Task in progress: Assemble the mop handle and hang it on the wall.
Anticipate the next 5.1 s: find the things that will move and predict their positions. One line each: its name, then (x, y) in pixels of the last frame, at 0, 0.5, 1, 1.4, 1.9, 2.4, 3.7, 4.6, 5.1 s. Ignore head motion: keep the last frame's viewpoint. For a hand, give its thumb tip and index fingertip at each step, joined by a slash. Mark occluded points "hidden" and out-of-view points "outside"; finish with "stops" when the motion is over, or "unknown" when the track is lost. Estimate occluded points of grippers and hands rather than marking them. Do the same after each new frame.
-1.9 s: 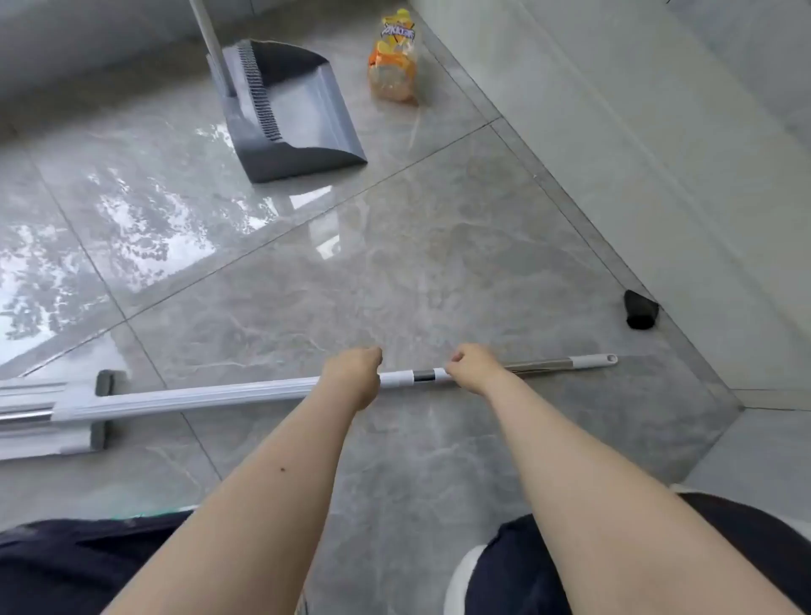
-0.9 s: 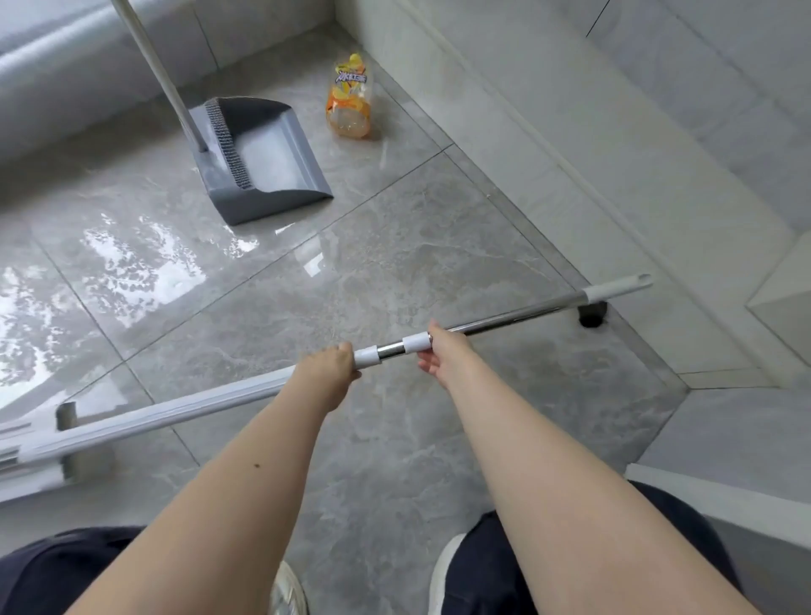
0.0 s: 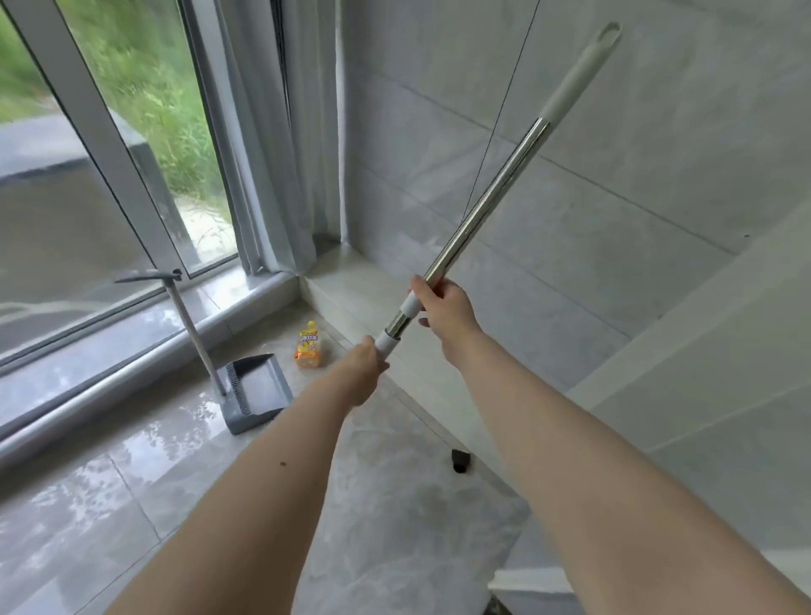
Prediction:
white flat mop with steel handle: (387, 344) (515, 157) outside outside outside outside outside outside hidden
left hand: (384, 363)/(373, 358) (498, 200)/(480, 199) (605, 20)/(585, 23) outside outside outside outside (404, 93)/(389, 102) (59, 233)/(39, 247)
right hand: (413, 276)/(410, 288) (552, 42)/(540, 85) outside outside outside outside outside (450, 61)/(445, 63) (127, 176)/(131, 184)

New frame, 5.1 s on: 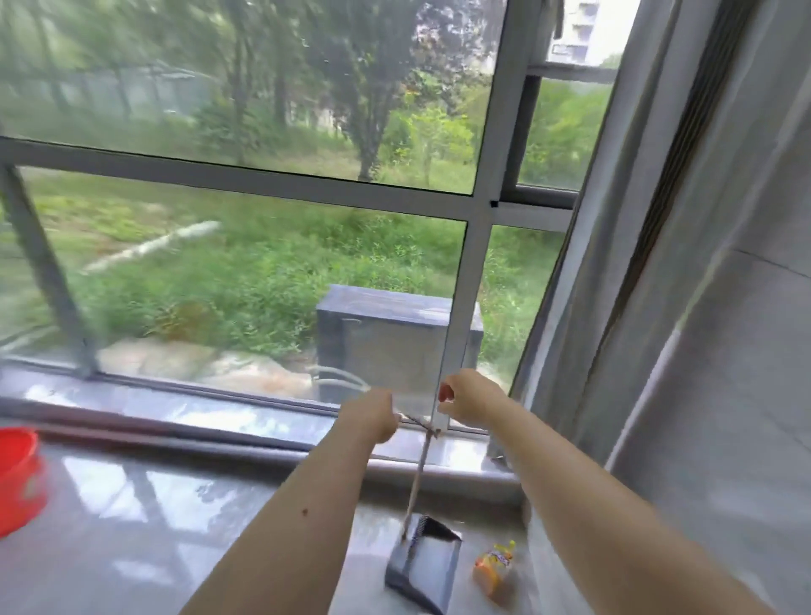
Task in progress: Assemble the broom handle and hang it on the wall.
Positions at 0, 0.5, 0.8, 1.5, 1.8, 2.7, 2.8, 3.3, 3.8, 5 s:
left hand: (397, 410)/(387, 408) outside outside outside outside outside outside outside (9, 597)/(12, 594) (48, 396)/(72, 380)
right hand: (443, 400)/(443, 401) (36, 485)/(48, 481) outside outside outside outside outside outside (57, 557)/(49, 560) (48, 279)/(69, 297)

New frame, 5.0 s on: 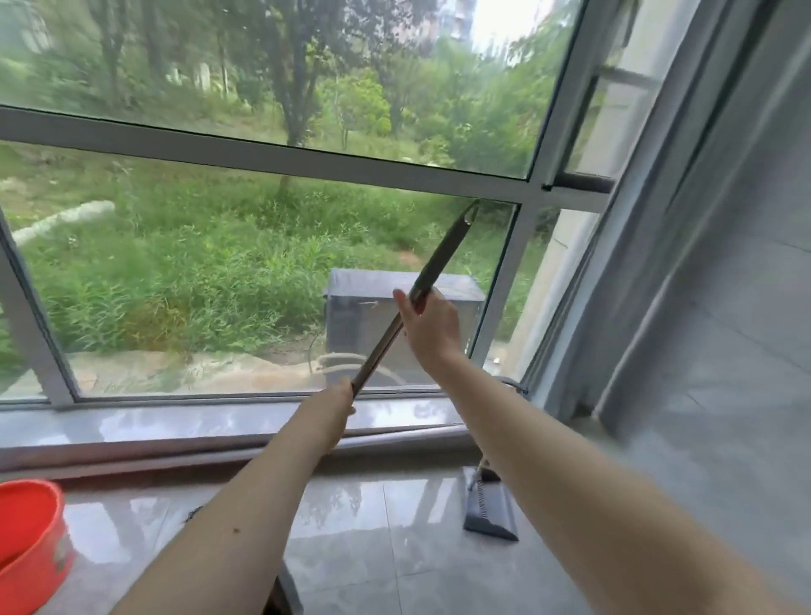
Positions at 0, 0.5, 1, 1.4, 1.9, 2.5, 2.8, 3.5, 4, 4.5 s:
gray broom with black bristles: (361, 378) (640, 398) outside outside outside outside outside outside outside outside
left hand: (344, 408)/(348, 388) (610, 413)/(601, 406) outside outside outside outside outside outside outside outside
right hand: (395, 288)/(404, 303) (709, 297)/(718, 319) outside outside outside outside outside outside outside outside

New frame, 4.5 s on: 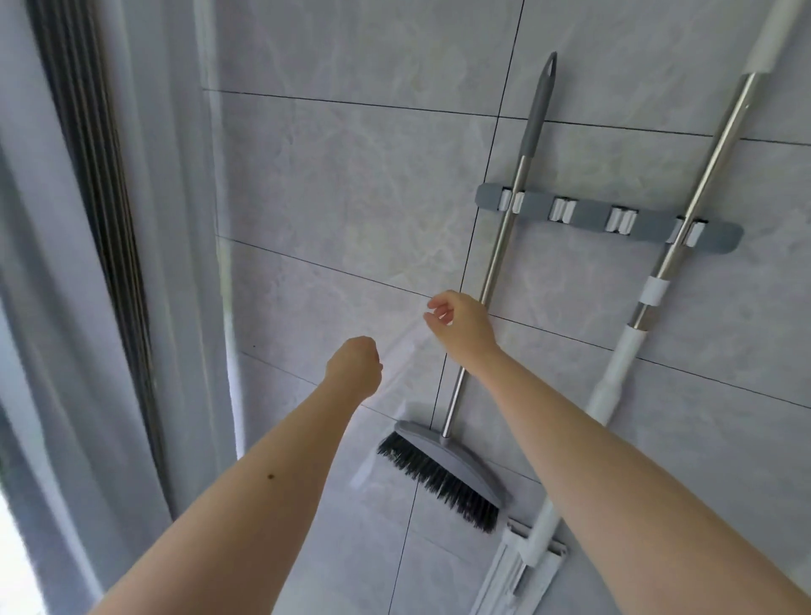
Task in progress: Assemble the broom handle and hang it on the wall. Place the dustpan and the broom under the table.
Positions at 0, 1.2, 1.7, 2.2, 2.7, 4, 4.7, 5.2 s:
right hand: (428, 313)/(429, 308) outside outside outside outside unknown

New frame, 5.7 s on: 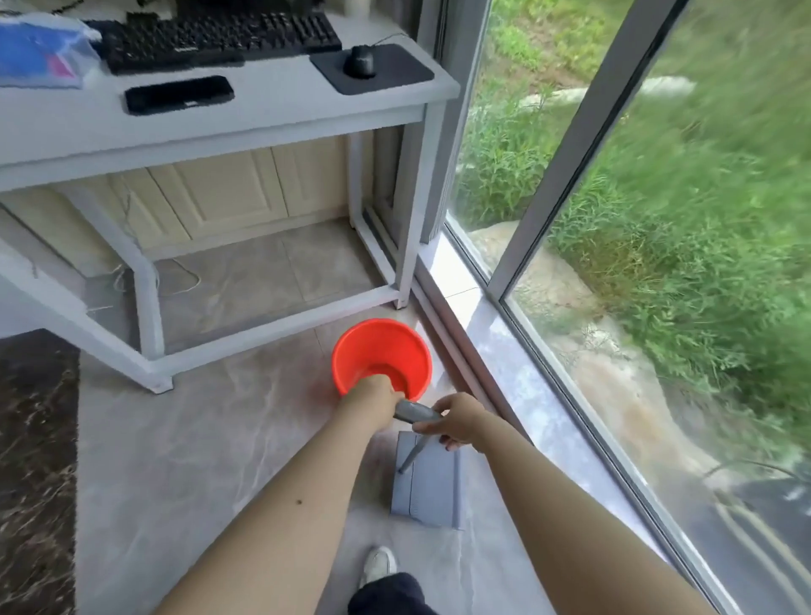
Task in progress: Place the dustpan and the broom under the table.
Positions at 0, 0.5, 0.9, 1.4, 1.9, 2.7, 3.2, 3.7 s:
gray long-handled dustpan: (427, 479) (453, 455) (408, 406) (441, 407) (438, 435) (433, 444) stops
left hand: (398, 390)/(389, 400) (405, 336)/(402, 342) (379, 326)/(378, 332) (363, 319)/(364, 321) (344, 342)/(334, 334) (338, 342)/(332, 365) (337, 344)/(323, 353) (350, 323)/(344, 325)
right hand: (413, 430)/(425, 427) (437, 360)/(452, 371) (406, 324)/(413, 334) (393, 311)/(404, 317) (385, 341)/(393, 347) (385, 351)/(390, 357) (376, 354)/(381, 359) (374, 351)/(381, 357)

